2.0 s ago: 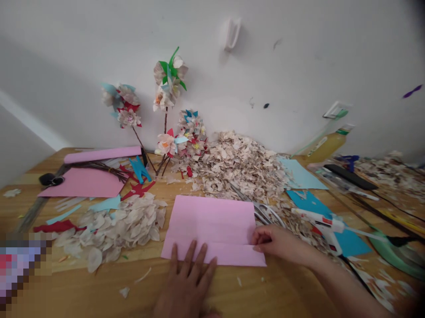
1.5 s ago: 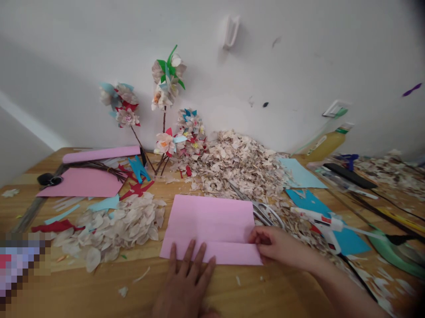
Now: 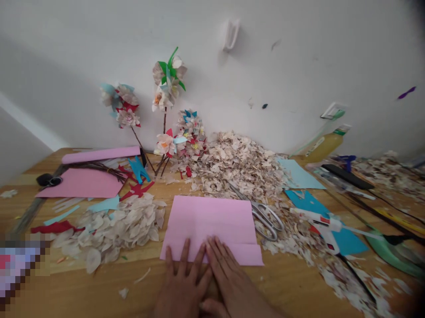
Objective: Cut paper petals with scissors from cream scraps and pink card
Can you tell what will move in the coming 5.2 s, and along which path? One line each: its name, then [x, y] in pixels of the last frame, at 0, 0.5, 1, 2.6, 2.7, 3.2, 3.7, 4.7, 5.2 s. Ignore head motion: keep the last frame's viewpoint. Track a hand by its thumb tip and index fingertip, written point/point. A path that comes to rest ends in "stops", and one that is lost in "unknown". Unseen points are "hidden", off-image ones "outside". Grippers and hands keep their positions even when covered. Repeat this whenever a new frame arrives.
pink paper sheet: [211, 228] [210, 229] [210, 228] [236, 241] [235, 243] [209, 263] [210, 269] stops
left hand: [212, 297]/[216, 263] [206, 312]/[203, 256] [192, 296]/[178, 248] [209, 195]/[202, 203] [209, 197]/[197, 208] [191, 228]/[181, 233] unknown
right hand: [204, 305]/[206, 248] [238, 291]/[240, 247] [244, 279]/[239, 246] [290, 218]/[308, 232] [291, 217]/[310, 232] [238, 232]/[242, 236] [236, 235]/[222, 229] [235, 253]/[218, 242] [235, 256]/[217, 246]

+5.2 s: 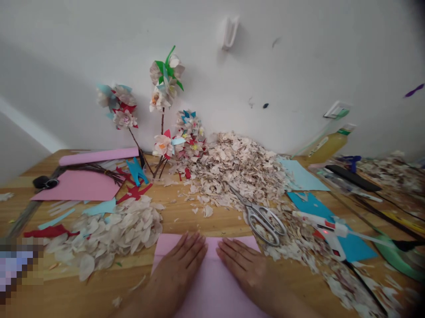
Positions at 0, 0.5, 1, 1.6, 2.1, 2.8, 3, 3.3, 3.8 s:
pink paper sheet: [210, 278] [211, 278] [211, 279] [208, 272] [210, 273] [215, 250] [211, 170] [191, 191] [176, 193]
left hand: [193, 264]/[209, 249] [199, 271]/[213, 254] [201, 273]/[212, 250] [204, 288]/[211, 251] [203, 303]/[199, 250] [190, 263]/[194, 228] [175, 231]/[168, 207] [202, 221]/[202, 213] [188, 206]/[186, 205]
right hand: [235, 263]/[217, 251] [233, 258]/[216, 248] [233, 258]/[216, 249] [214, 276]/[210, 243] [235, 259]/[234, 239] [244, 225]/[257, 226] [247, 198]/[257, 207] [207, 214]/[212, 220] [204, 227]/[210, 216]

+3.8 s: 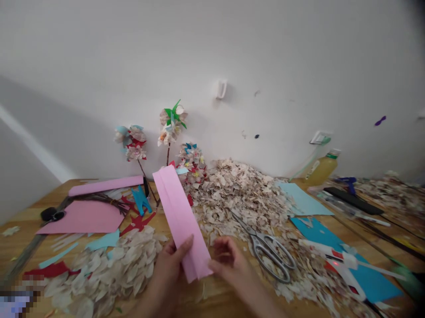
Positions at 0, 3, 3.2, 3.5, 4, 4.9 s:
pink paper sheet: [182, 223] [154, 207] [155, 208] [162, 213] [132, 193] [179, 212]
large silver scissors: [262, 246] hidden hidden hidden [245, 270] [265, 264]
left hand: [195, 237]/[192, 235] [168, 219]/[169, 212] [173, 223]/[172, 216] [181, 229]/[179, 227] [163, 214]/[158, 207] [196, 244]/[195, 240]

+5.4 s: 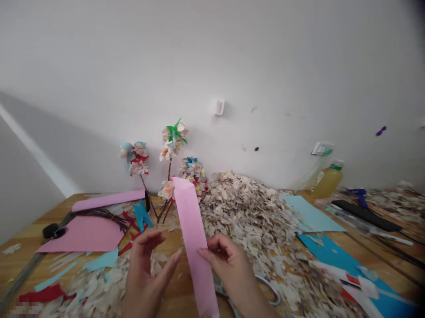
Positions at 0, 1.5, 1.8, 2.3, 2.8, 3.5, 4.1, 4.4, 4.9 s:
pink paper sheet: [195, 243] [176, 271] [190, 287] [190, 285] [182, 277] [186, 282] [216, 263] [204, 276] [203, 277]
right hand: [199, 250]/[204, 255] [204, 270]/[199, 274] [204, 276]/[199, 285] [208, 266]/[200, 278] [228, 245]/[217, 252] [197, 251]/[198, 257] [239, 232]/[236, 240] [221, 241]/[220, 248] [227, 239]/[225, 247]

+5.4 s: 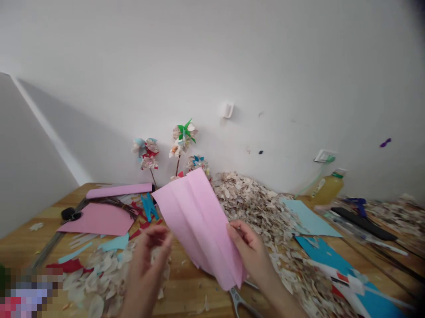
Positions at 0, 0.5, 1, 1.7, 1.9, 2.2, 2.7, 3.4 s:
pink paper sheet: [201, 225] [196, 239] [183, 234] [185, 225] [184, 224] [187, 224] [184, 219] [154, 204]
large silver scissors: [240, 297] [240, 297] [240, 297] [240, 297] [240, 297] [240, 297] [240, 297] [230, 276]
left hand: [169, 233]/[166, 226] [197, 236]/[199, 234] [184, 228]/[182, 224] [193, 235]/[191, 233] [193, 232]/[191, 232] [198, 240]/[194, 235] [191, 231]/[194, 237] [165, 217]/[165, 209]
right hand: [228, 226]/[225, 232] [205, 237]/[203, 243] [200, 259]/[206, 265] [205, 256]/[208, 266] [204, 256]/[206, 264] [203, 255]/[205, 264] [204, 256]/[206, 264] [263, 304]/[243, 280]

